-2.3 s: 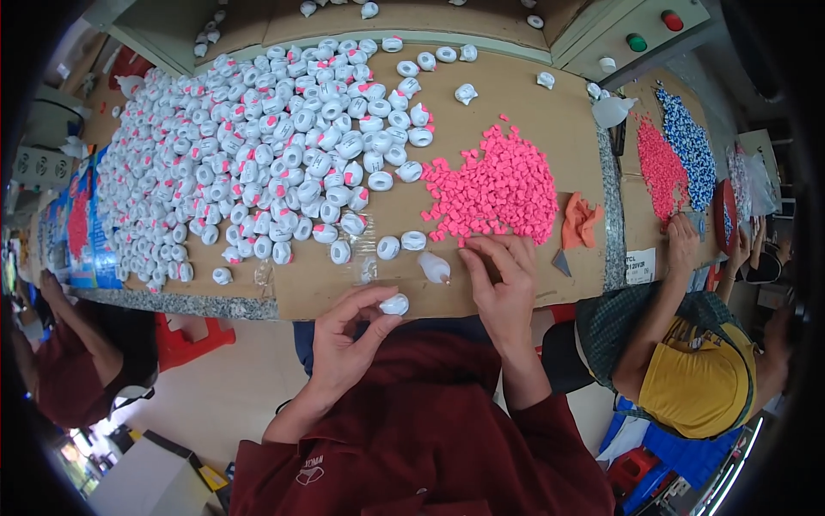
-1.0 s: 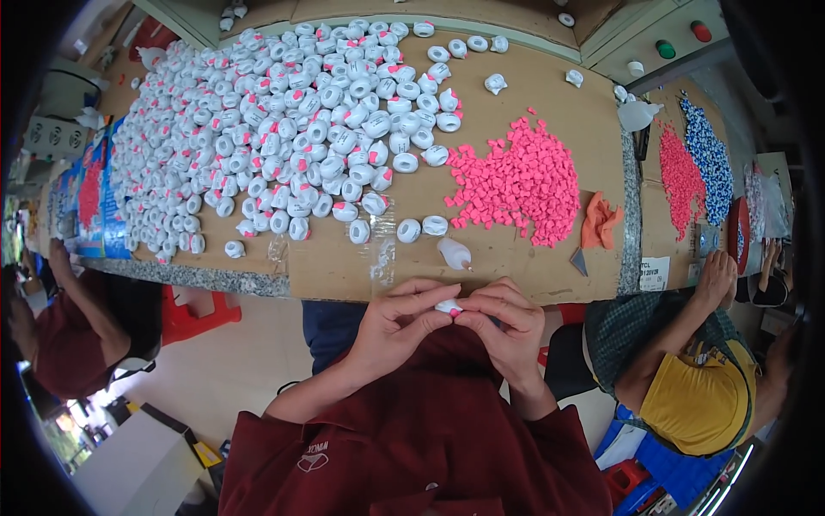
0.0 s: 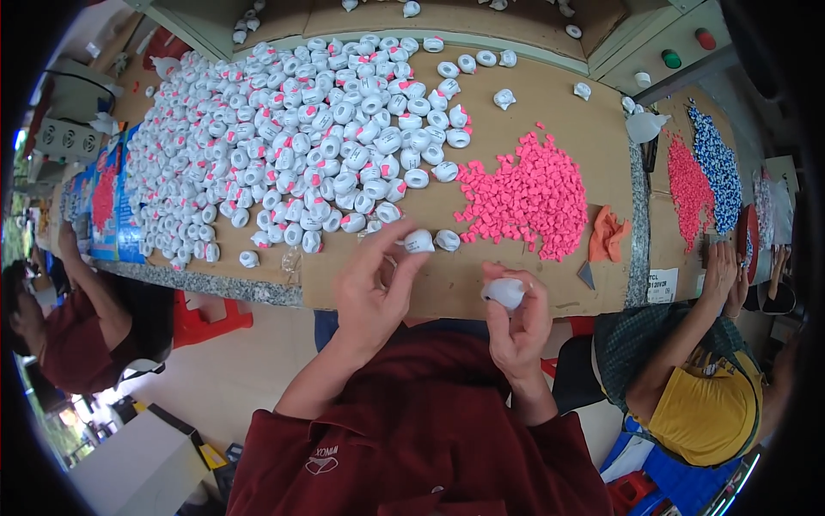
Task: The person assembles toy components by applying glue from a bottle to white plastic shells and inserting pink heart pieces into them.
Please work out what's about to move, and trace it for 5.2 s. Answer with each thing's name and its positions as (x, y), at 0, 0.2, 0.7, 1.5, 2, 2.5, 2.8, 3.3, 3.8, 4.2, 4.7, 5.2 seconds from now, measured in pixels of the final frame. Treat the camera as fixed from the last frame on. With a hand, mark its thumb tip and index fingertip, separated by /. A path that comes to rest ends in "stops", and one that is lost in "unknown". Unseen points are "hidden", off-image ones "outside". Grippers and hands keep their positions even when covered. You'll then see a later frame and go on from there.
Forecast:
translucent glue bottle: (504, 293) (515, 311) (511, 332) (513, 327) (472, 266) (463, 266) (463, 266) (463, 266) (463, 266) (512, 285) (518, 326) (511, 323)
white plastic shell: (418, 241) (427, 277) (428, 290) (429, 286) (423, 300) (428, 302) (452, 316) (454, 317) (420, 259) (426, 240) (434, 216) (434, 216)
white plastic shell: (447, 240) (447, 240) (447, 240) (447, 240) (447, 240) (447, 240) (447, 240) (447, 240) (447, 240) (449, 234) (437, 283) (435, 282)
pink heart piece: hidden hidden hidden hidden hidden hidden (467, 311) (446, 287) (426, 265) hidden hidden hidden
left hand: (421, 256)/(410, 226) (410, 277)/(421, 252) (415, 298)/(425, 273) (417, 295)/(427, 269) (414, 311)/(421, 285) (420, 312)/(427, 285) (442, 325)/(448, 299) (448, 326)/(454, 302) (427, 277)/(425, 249) (440, 253)/(454, 232) (426, 293)/(435, 263) (423, 289)/(435, 266)
right hand: (484, 303)/(506, 273) (493, 324)/(513, 290) (491, 344)/(505, 309) (497, 337)/(508, 305) (468, 284)/(482, 259) (503, 254)/(507, 247) (480, 316)/(480, 306) (469, 321)/(474, 313) (469, 294)/(488, 274) (491, 292)/(510, 268) (495, 334)/(511, 303) (491, 329)/(504, 302)

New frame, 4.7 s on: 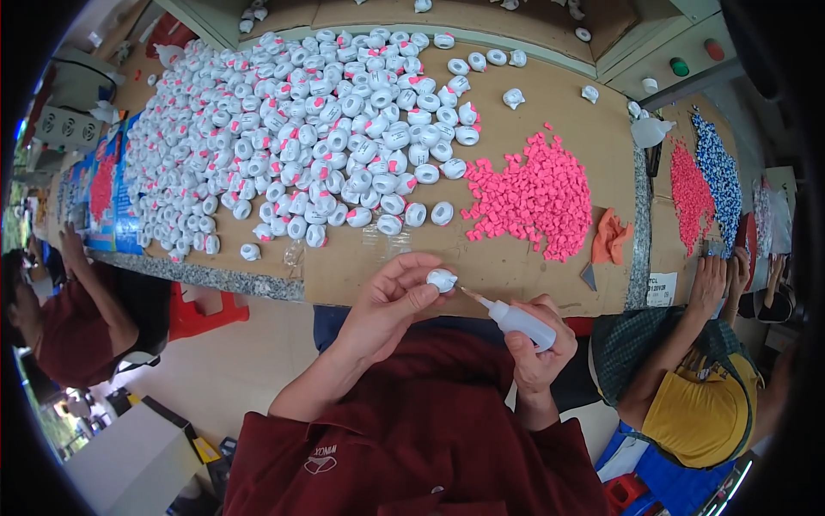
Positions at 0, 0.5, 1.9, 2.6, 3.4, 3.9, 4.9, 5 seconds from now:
translucent glue bottle: (522, 325) (515, 322) (461, 264) (461, 264) (461, 264) (461, 264) (487, 280) (491, 279)
white plastic shell: (442, 280) (441, 279) (440, 301) (452, 302) (456, 311) (417, 249) (449, 196) (449, 196)
white plastic shell: (513, 98) (513, 98) (513, 98) (513, 98) (513, 98) (513, 98) (510, 93) (511, 115)
pink heart piece: hidden hidden hidden (481, 301) (446, 270) (425, 251) hidden hidden
left hand: (430, 290)/(440, 260) (428, 286)/(439, 263) (426, 310)/(433, 287) (443, 316)/(444, 289) (452, 326)/(459, 303) (429, 264)/(424, 240) (504, 102)/(515, 87) (497, 132)/(509, 112)
right hand: (498, 333)/(515, 302) (495, 328)/(507, 301) (525, 260)/(522, 243) (487, 307)/(494, 298) (464, 315)/(472, 307) (474, 295)/(486, 275) (475, 287)/(494, 265) (480, 288)/(499, 264)

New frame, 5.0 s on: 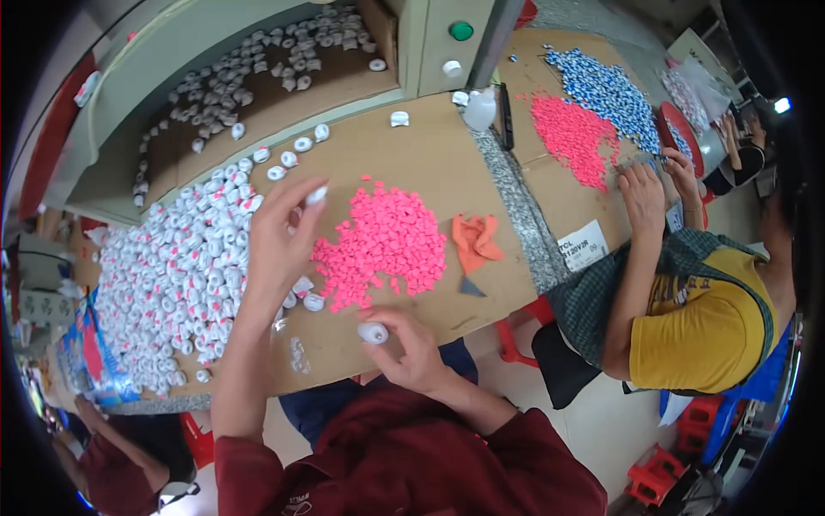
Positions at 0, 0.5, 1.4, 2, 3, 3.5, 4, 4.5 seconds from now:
translucent glue bottle: (374, 333) (407, 361) (393, 359) (347, 329) (337, 330) (337, 330) (337, 330) (352, 335)
white plastic shell: (316, 195) (331, 344) (329, 343) (328, 370) (354, 371) (352, 370) (264, 301) hidden
left hand: (318, 212)/(320, 190) (333, 355)/(330, 330) (332, 354)/(326, 332) (329, 380)/(324, 359) (358, 380)/(352, 360) (359, 380)/(357, 360) (288, 313)/(268, 295) (393, 129)/(397, 118)
right hand: (376, 342)/(377, 317) (397, 369)/(403, 337) (389, 363)/(394, 340) (356, 338)/(354, 315) (376, 369)/(367, 360) (369, 374)/(364, 364) (359, 345)/(365, 316) (355, 345)/(357, 320)

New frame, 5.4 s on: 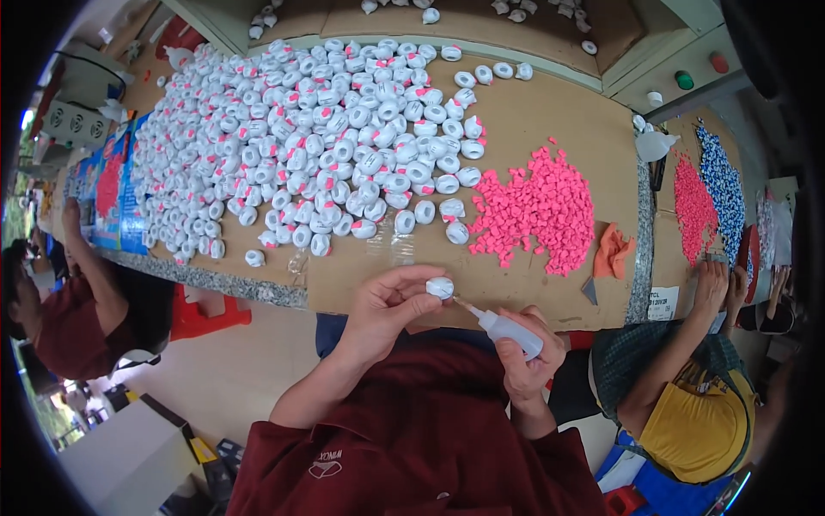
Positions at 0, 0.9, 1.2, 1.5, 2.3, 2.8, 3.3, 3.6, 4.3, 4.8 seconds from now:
translucent glue bottle: (511, 333) (526, 323) (472, 276) (468, 273) (468, 273) (468, 273) (468, 273) (468, 273) (468, 273) (460, 279)
white plastic shell: (440, 288) (435, 285) (428, 308) (430, 313) (454, 314) (458, 322) (457, 318) (457, 316) (370, 177) hidden
white plastic shell: (503, 70) (503, 70) (503, 70) (503, 70) (503, 70) (503, 70) (503, 70) (503, 70) (503, 70) (503, 99)
left hand: (433, 300)/(439, 272) (431, 299)/(435, 272) (422, 322)/(423, 294) (424, 326)/(427, 300) (446, 327)/(450, 298) (451, 333)/(459, 310) (451, 328)/(460, 304) (450, 328)/(459, 301) (377, 194)/(369, 168) (506, 72)/(509, 57)
right hand: (491, 338)/(504, 312) (507, 331)/(519, 302) (467, 292)/(481, 268) (516, 285)/(525, 276) (483, 321)/(489, 306) (473, 327)/(481, 311) (468, 323)/(475, 316) (466, 324)/(473, 316) (458, 301)/(489, 264) (450, 289)/(465, 266)

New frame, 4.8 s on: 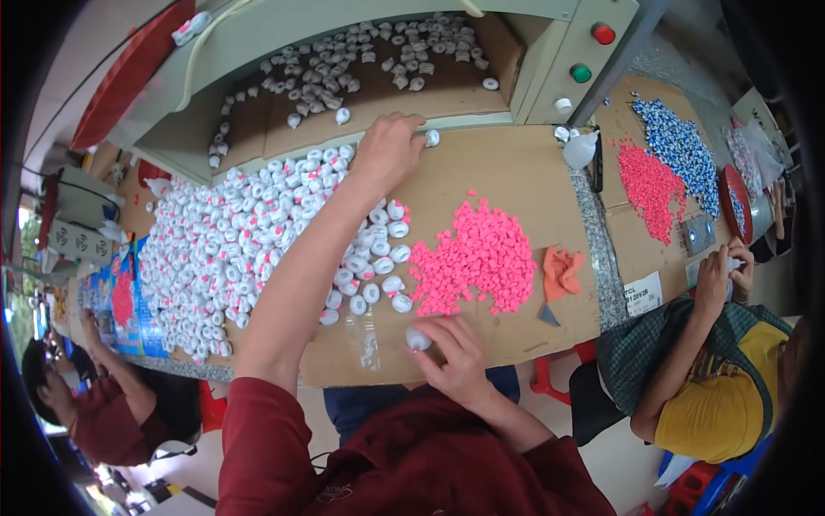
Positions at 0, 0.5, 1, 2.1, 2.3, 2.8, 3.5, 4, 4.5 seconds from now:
translucent glue bottle: (418, 338) (439, 339) (459, 365) (462, 368) (463, 352) (410, 330) stops
white plastic shell: (431, 138) (421, 196) (382, 340) (384, 347) (381, 355) (386, 372) (397, 365) (403, 376) (369, 335)
white plastic shell: (408, 181) (407, 218) hidden (373, 357) (369, 365) (371, 384) (381, 377) (386, 384) (365, 359)
left hand: (420, 142)/(421, 126) (406, 191)/(423, 183) (383, 347)/(392, 322) (393, 356)/(395, 329) (393, 364)/(395, 338) (393, 380)/(394, 357) (414, 378)/(407, 354) (420, 386)/(420, 363) (397, 354)/(386, 328)
right hand: (417, 347)/(422, 326) (430, 344)/(436, 323) (453, 374)/(463, 345) (458, 374)/(465, 347) (461, 363)/(471, 332) (461, 332)/(469, 314) (439, 366)/(432, 356) (432, 376)/(433, 367) (437, 356)/(445, 343)

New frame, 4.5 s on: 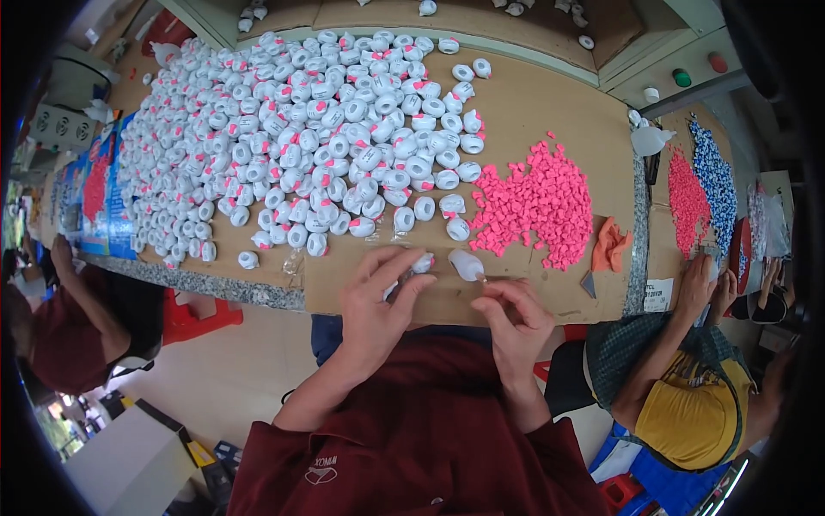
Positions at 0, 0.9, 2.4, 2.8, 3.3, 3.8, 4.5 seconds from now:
translucent glue bottle: (467, 264) (503, 341) (486, 284) (466, 277) stops
white plastic shell: (421, 262) (438, 262) stops
white plastic shell: (389, 289) (411, 305) (421, 307) (435, 294) (442, 313) (454, 329) (451, 324)
pink heart piece: hidden hidden hidden hidden (485, 314) (462, 332) (457, 326)
left hand: (428, 288)/(423, 255) (397, 304)/(414, 280) (415, 319)/(422, 289) (428, 306)/(434, 267) (434, 324)/(442, 298) (445, 334)/(460, 315) (442, 328)/(457, 308)
right hand: (473, 299)/(486, 286) (482, 352)/(497, 317) (472, 296)/(489, 271) (510, 272)/(518, 260) (493, 314)/(498, 308) (468, 332)/(476, 320) (461, 326)/(468, 318)

